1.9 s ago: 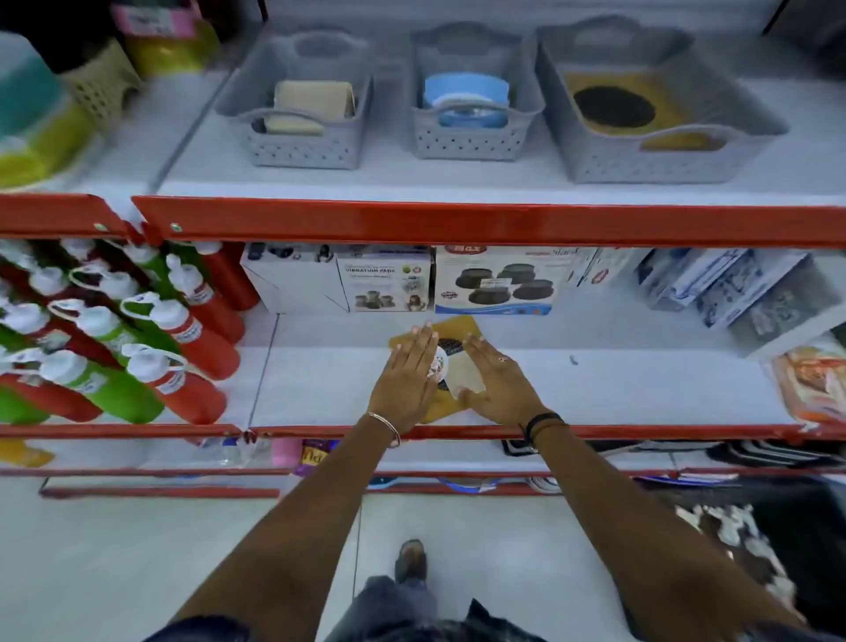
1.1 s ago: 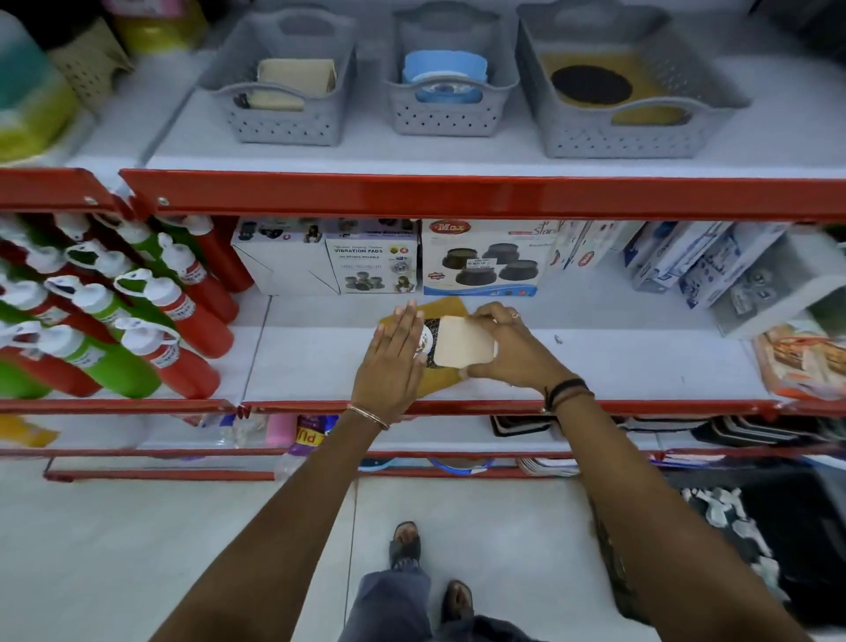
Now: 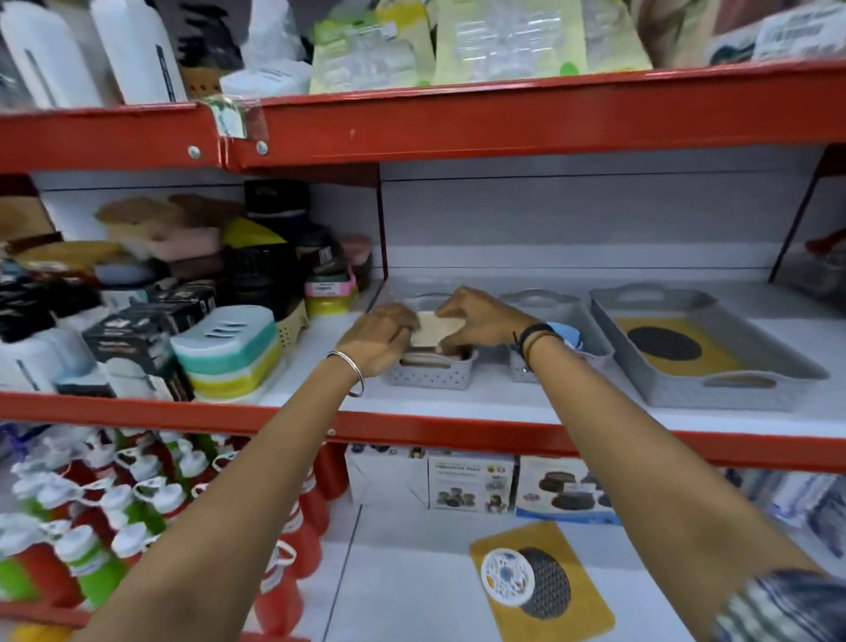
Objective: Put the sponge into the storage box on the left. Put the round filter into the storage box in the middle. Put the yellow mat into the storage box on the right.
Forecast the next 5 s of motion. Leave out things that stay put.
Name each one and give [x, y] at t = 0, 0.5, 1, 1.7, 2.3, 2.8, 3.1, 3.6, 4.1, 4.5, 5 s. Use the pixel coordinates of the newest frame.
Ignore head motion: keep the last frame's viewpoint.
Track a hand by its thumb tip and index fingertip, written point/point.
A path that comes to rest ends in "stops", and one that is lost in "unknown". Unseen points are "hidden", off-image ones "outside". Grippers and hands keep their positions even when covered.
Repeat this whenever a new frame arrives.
round white patterned filter: [508, 576] [508, 576] [508, 576] [518, 577] [570, 566] [616, 367] [558, 317] [546, 339] stops
left hand: [403, 331]/[414, 333] [407, 325]/[418, 324] [495, 509]/[511, 475] [508, 620]/[479, 560] [532, 593]/[520, 535] [561, 405]/[552, 337] [531, 323]/[533, 291] [531, 331]/[521, 350] [565, 477]/[577, 462] [512, 613]/[487, 597] [511, 627]/[491, 613]
right hand: [437, 347]/[438, 315] [437, 323]/[437, 309] [545, 472]/[539, 456] [515, 601]/[523, 552] [576, 608]/[568, 546] [632, 408]/[620, 353] [558, 341]/[565, 310] [551, 336]/[554, 336] [606, 454]/[599, 443] [600, 611]/[599, 578] [590, 625]/[602, 637]

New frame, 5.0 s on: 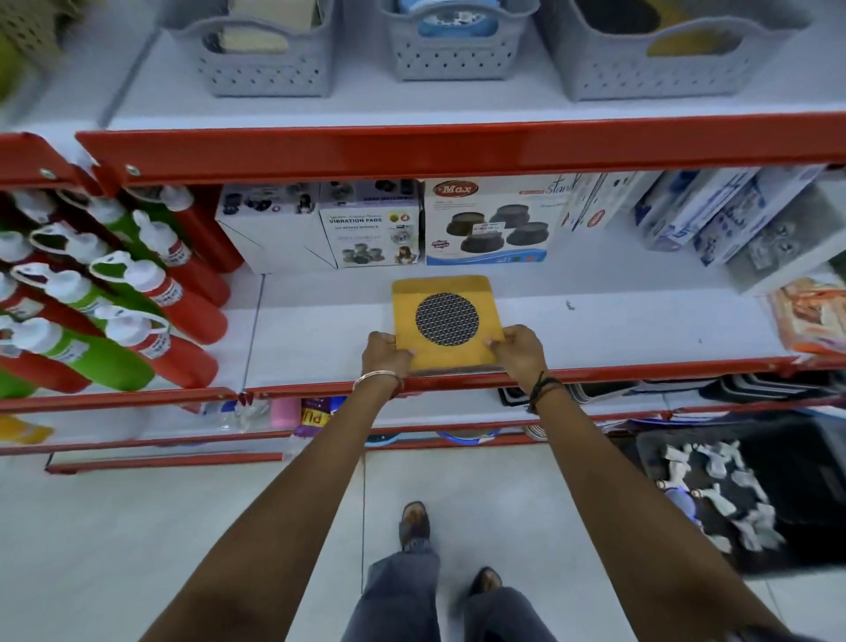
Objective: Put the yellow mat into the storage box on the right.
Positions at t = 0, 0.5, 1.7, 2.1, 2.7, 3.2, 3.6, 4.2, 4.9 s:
round white patterned filter: [449, 20] [449, 20] [449, 20] [449, 20] [449, 20] [449, 20] [449, 20] outside [443, 28]
yellow mat with black mesh circle: [447, 319] [497, 304] [624, 29] [612, 12] [615, 1] stops
left hand: [413, 352]/[397, 345] [446, 380]/[428, 374] [617, 34]/[603, 39] [616, 28]/[604, 21] outside [476, 1]/[449, 35] outside [462, 23]/outside [245, 40]/outside
right hand: [483, 341]/[492, 347] [568, 345]/[585, 329] outside/[699, 12] [647, 27]/[633, 17] outside [606, 35]/[607, 69] outside/[589, 17] outside [284, 36]/outside

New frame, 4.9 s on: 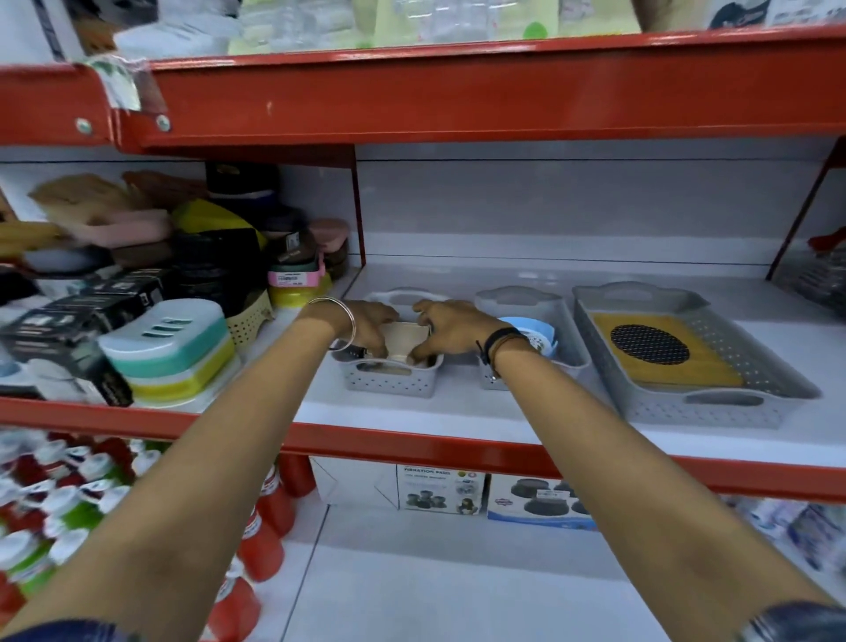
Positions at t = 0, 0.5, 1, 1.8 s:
beige square sponge: [402, 340] [404, 370] stops
medium gray perforated storage box: [395, 347] [395, 348] [393, 383] [407, 393]
small gray perforated storage box: [531, 339] [525, 343] [527, 383] [536, 384]
large gray perforated storage box: [681, 356] [681, 356] [681, 356] [699, 375]
left hand: [382, 361]/[397, 319] [397, 372]/[392, 377] [381, 406]/[394, 405] [553, 431]/[563, 421]
right hand: [407, 359]/[413, 304] [508, 366]/[520, 373] [526, 422]/[516, 412] [745, 421]/[730, 428]

